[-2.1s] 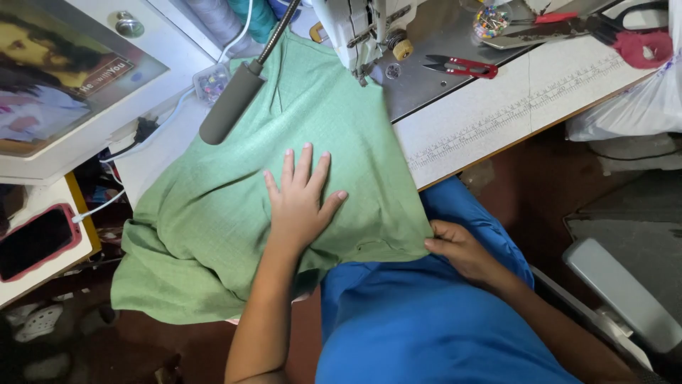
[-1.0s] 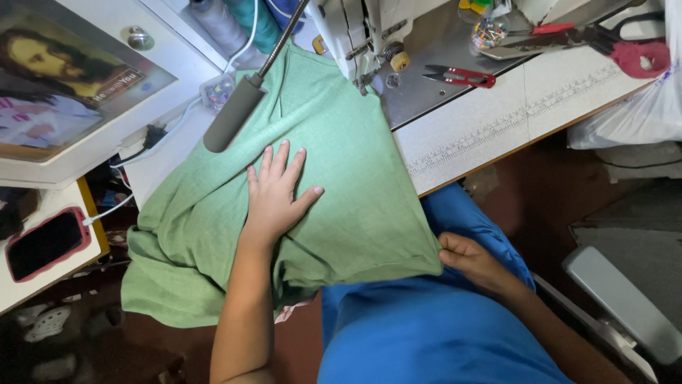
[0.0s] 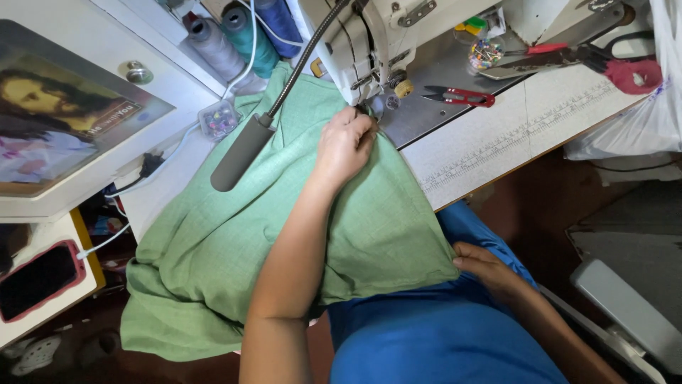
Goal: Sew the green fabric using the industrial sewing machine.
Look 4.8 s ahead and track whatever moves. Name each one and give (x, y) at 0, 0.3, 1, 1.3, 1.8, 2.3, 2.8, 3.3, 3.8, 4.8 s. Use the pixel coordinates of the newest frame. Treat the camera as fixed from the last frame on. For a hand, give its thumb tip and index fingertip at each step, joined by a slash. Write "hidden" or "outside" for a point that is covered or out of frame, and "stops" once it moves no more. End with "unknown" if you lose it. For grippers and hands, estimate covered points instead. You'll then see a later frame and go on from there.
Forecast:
green fabric garment: (290, 213) (289, 215) (290, 217) (286, 216) (283, 217) (282, 217) (283, 217) (282, 216) (280, 215) (279, 222)
left hand: (369, 134)/(373, 132) (389, 146)/(397, 137) (394, 156)/(394, 153) (395, 155)/(390, 154) (393, 161)/(396, 151) (397, 152)/(388, 153) (396, 148)/(386, 151) (395, 147)/(386, 151) (396, 151)/(392, 146) (397, 167)/(392, 163)
right hand: (453, 258)/(458, 266) (452, 255)/(459, 263) (458, 246)/(460, 253) (441, 197)/(447, 184) (424, 182)/(423, 174) (425, 181)/(422, 175) (427, 179)/(425, 172) (424, 183)/(425, 175) (423, 193)/(419, 186) (426, 220)/(422, 209)

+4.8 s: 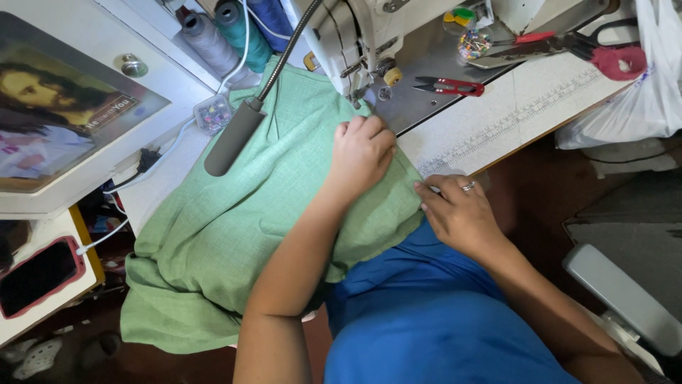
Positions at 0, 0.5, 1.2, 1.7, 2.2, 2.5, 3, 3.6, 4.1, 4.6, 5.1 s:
left hand: (393, 152)/(387, 147) (378, 161)/(382, 161) (379, 161)/(377, 161) (390, 166)/(379, 158) (392, 169)/(378, 153) (390, 170)/(378, 152) (391, 168)/(376, 152) (389, 169)/(380, 153) (391, 170)/(379, 147) (392, 173)/(381, 144) (391, 178)/(382, 144)
right hand: (421, 201)/(417, 191) (418, 203)/(407, 194) (411, 195)/(410, 189) (415, 191)/(408, 196) (403, 222)/(403, 199) (416, 263)/(415, 261) (394, 235)/(390, 215) (439, 278)/(436, 270) (438, 253)/(438, 244) (428, 238)/(420, 222) (436, 231)/(440, 208)

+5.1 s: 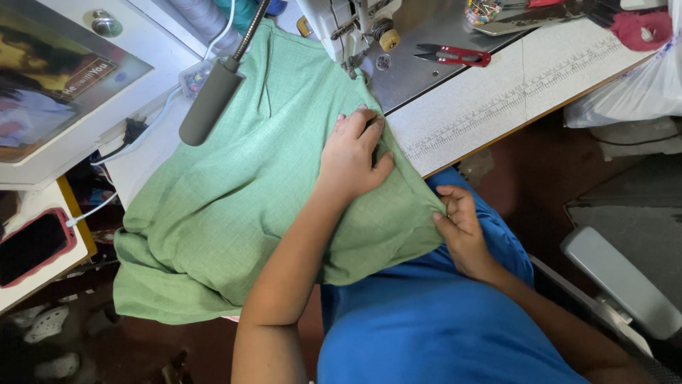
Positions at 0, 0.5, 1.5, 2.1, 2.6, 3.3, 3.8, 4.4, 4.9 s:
green fabric garment: (275, 179) (275, 178) (273, 177) (275, 176) (272, 178) (274, 175) (273, 173) (272, 187) (267, 195)
left hand: (392, 157)/(383, 121) (398, 164)/(382, 119) (409, 171)/(379, 115) (406, 177)/(380, 116) (392, 156)/(381, 114) (393, 155)/(379, 107) (403, 175)/(378, 106) (405, 171)/(368, 100) (408, 170)/(368, 104)
right hand: (436, 214)/(441, 190) (432, 205)/(437, 200) (439, 217)/(429, 208) (427, 230)/(431, 232) (429, 238)/(431, 237) (426, 234)/(432, 235) (428, 228)/(434, 230) (431, 211)/(435, 208) (429, 209)/(435, 203)

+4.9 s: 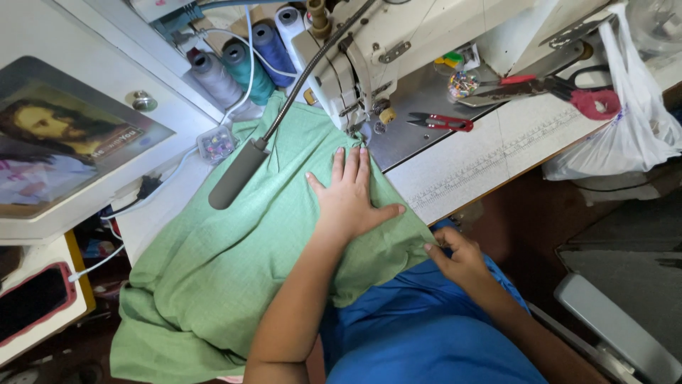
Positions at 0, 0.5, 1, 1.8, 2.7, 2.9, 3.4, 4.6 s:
ball-head sewing pin: hidden hidden hidden hidden hidden (433, 134) (406, 213) (411, 224)
right hand: (424, 247)/(428, 240) (470, 100)/(470, 96) (471, 93)/(462, 78) (462, 89)/(466, 76) (468, 84)/(464, 92) (442, 132)/(440, 134) (419, 210)/(415, 212) (415, 228)/(415, 225)

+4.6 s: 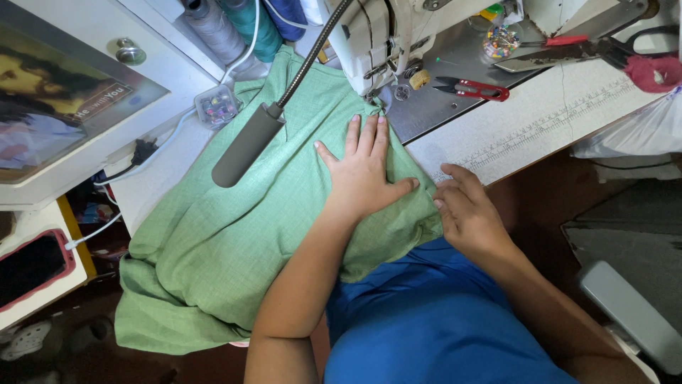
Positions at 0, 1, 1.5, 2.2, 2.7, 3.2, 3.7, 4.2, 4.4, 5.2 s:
ball-head sewing pin: (435, 196) (426, 200) (428, 206) (421, 193) (428, 195) (420, 189) stops
right hand: (437, 200)/(437, 197) (432, 204)/(436, 203) (429, 205)/(433, 208) (422, 194)/(428, 197) (430, 197)/(434, 199) (422, 192)/(430, 187) (447, 135)/(451, 120) (443, 124)/(444, 120) (436, 125)/(440, 119) (432, 128)/(433, 124)

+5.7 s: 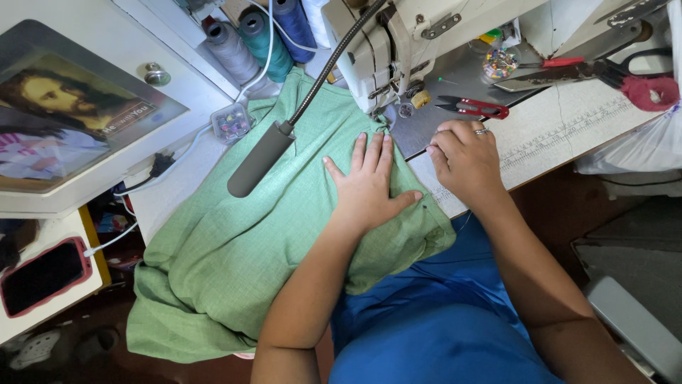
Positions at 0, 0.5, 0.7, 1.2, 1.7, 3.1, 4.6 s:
ball-head sewing pin: (428, 146) (428, 147) (429, 148) (429, 149) (427, 152) (405, 165) (407, 165)
right hand: (433, 148)/(434, 145) (433, 149)/(434, 147) (432, 150)/(434, 147) (432, 151)/(434, 148) (432, 152)/(433, 147) (411, 188)/(409, 177) (411, 192)/(407, 175)

